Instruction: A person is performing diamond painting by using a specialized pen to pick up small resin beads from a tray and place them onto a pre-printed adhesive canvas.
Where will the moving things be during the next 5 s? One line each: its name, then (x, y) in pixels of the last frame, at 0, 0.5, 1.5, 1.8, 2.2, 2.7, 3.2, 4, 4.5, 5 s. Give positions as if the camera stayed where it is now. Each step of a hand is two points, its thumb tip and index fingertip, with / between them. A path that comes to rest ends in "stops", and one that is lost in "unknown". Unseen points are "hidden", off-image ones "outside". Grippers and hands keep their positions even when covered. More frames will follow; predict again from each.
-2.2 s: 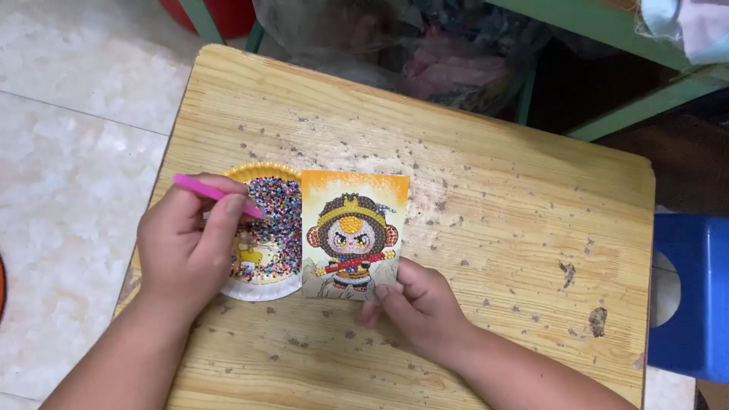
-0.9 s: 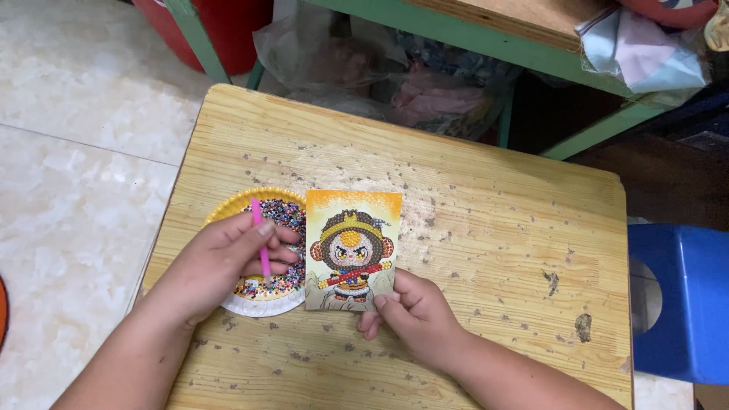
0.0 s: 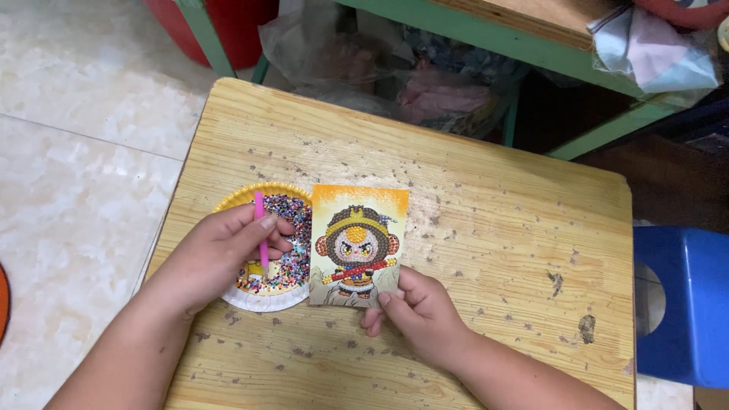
pink diamond painting pen: (262, 232) (241, 207) (254, 216) (250, 215) (254, 216) (265, 224) (276, 232) (270, 228) (274, 231) (281, 234)
monkey picture diamond painting card: (358, 246) (382, 231) (392, 222) stops
left hand: (272, 219)/(290, 233) (256, 205)/(256, 218) (267, 215)/(266, 230) (264, 213)/(262, 230) (265, 216)/(265, 231) (278, 225)/(277, 238) (288, 237)/(288, 241) (277, 231)/(280, 241) (285, 238)/(285, 245) (297, 246)/(293, 243)
right hand: (380, 296)/(372, 305) (395, 288)/(387, 291) (402, 281)/(397, 283) stops

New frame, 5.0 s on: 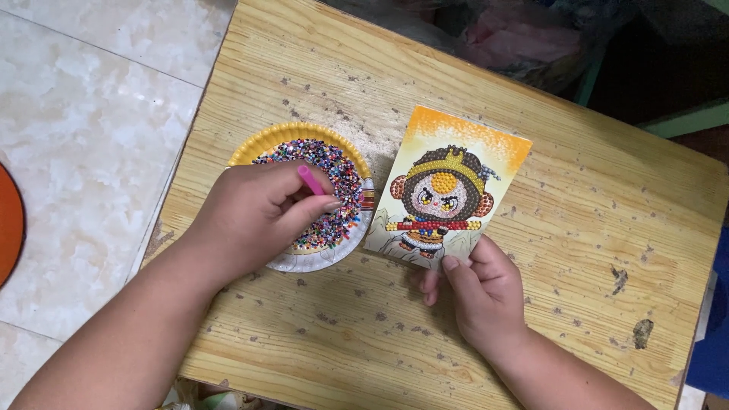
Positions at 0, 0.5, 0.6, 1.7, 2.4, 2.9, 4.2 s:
pink diamond painting pen: (314, 187) (318, 191) (317, 189) (378, 274) (379, 271) (338, 241) (220, 94)
monkey picture diamond painting card: (445, 189) (445, 189) (444, 189) (412, 195) (412, 195) (412, 197) (411, 210)
left hand: (333, 203)/(327, 199) (336, 205)/(328, 206) (334, 205)/(327, 204) (387, 264)/(409, 264) (388, 263)/(412, 255) (364, 244)/(382, 232) (211, 70)/(231, 97)
right hand: (447, 258)/(438, 258) (447, 257)/(438, 257) (447, 257)/(439, 259) (427, 262)/(411, 262) (425, 261)/(408, 258) (427, 261)/(413, 261) (433, 264)/(419, 273)

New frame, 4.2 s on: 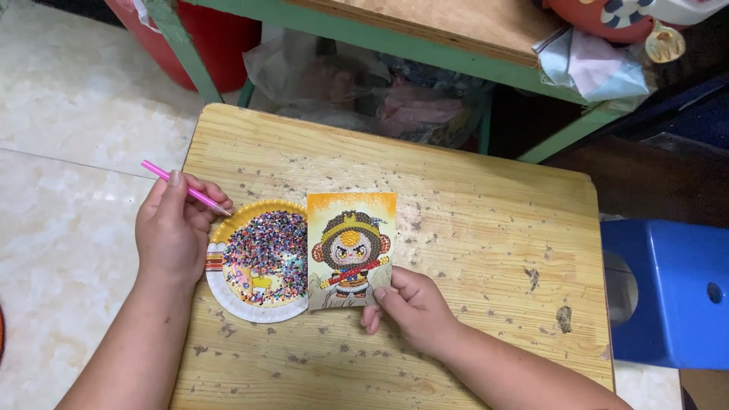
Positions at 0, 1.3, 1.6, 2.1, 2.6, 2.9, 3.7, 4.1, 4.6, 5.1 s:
pink diamond painting pen: (188, 189) (207, 190) stops
left hand: (180, 174)/(197, 190) (204, 177)/(221, 195) stops

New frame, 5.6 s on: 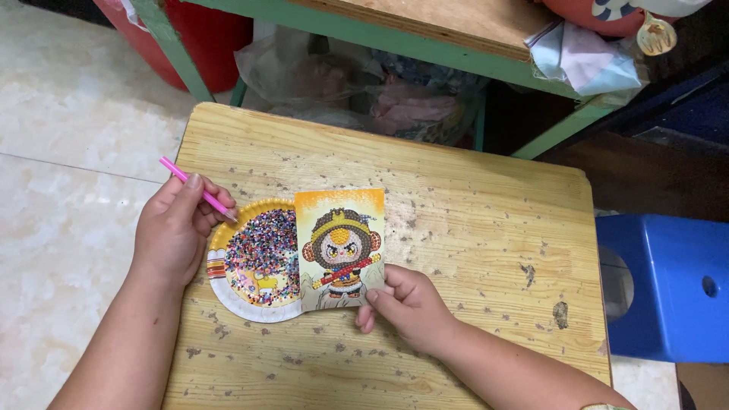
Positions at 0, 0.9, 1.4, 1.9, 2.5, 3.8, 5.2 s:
pink diamond painting pen: (199, 190) (198, 190) (199, 190) (199, 190) (199, 191) (199, 190) (219, 214)
monkey picture diamond painting card: (341, 248) (340, 249) (340, 248) (341, 248) (341, 249) (343, 245) (381, 215)
left hand: (200, 179)/(213, 193) (199, 178)/(212, 193) (199, 178)/(212, 193) (200, 179)/(212, 193) (199, 180)/(213, 192) (201, 178)/(214, 194) (231, 212)/(240, 223)
right hand: (367, 295)/(363, 304) (367, 294)/(360, 300) (368, 295)/(364, 303) (367, 294)/(364, 303) (368, 295)/(364, 303) (368, 292)/(358, 295) (392, 268)/(386, 274)

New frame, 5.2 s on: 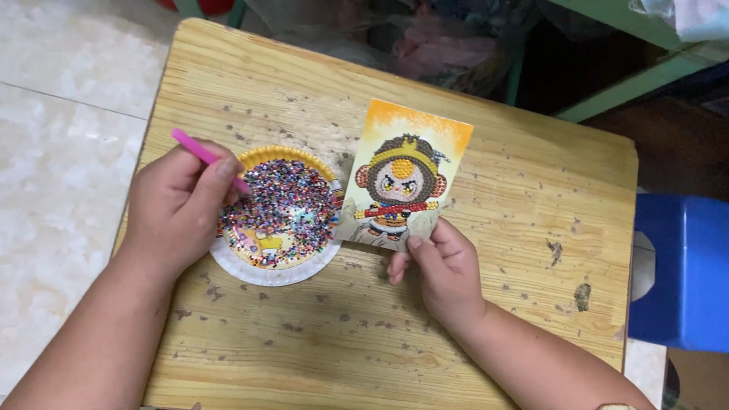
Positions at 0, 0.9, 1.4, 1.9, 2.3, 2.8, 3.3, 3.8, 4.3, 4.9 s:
pink diamond painting pen: (212, 162) (254, 181) (219, 169) (252, 185) (251, 183) (249, 180) (270, 184) (248, 177) (305, 284) (338, 403)
monkey picture diamond painting card: (402, 177) (404, 175) (415, 169) (418, 168) (417, 168) (417, 167) (416, 167) (416, 168) (417, 163) (414, 171)
left hand: (227, 161)/(237, 175) (267, 193)/(281, 182) (238, 168)/(248, 184) (270, 192)/(280, 190) (267, 186)/(276, 188) (266, 184)/(273, 185) (281, 198)/(275, 222) (262, 189)/(279, 190) (288, 291)/(320, 292) (352, 404)/(351, 357)
right hand: (411, 239)/(403, 244) (412, 239)/(404, 243) (419, 237)/(411, 232) (420, 238)/(415, 235) (420, 238)/(415, 236) (420, 237)/(414, 236) (420, 238)/(412, 232) (420, 237)/(414, 234) (417, 236)/(414, 236) (418, 237)/(408, 231)

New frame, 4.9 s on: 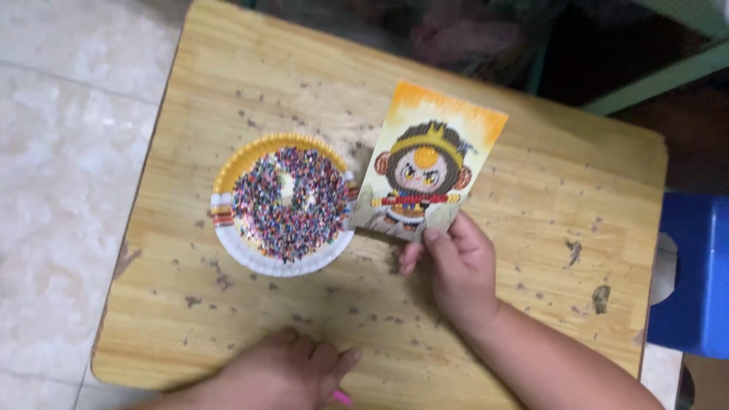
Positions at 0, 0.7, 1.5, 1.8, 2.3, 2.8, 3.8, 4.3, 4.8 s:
pink diamond painting pen: (338, 395) (336, 359) (302, 381) (331, 385) (323, 356) (325, 352) hidden hidden hidden
monkey picture diamond painting card: (426, 163) (416, 171) (418, 160) (416, 162) (411, 173) stops
left hand: (352, 397)/(353, 350) (337, 333)/(319, 335) (292, 369)/(314, 337) (313, 373)/(345, 338) (329, 359)/(338, 312) (333, 355)/(338, 310) (311, 336)/(337, 320) (331, 351)/(338, 308) (342, 365)/(342, 315)
right hand: (427, 232)/(416, 225) (422, 233)/(413, 236) (419, 236)/(414, 232) (419, 236)/(410, 232) (417, 234)/(407, 239) stops

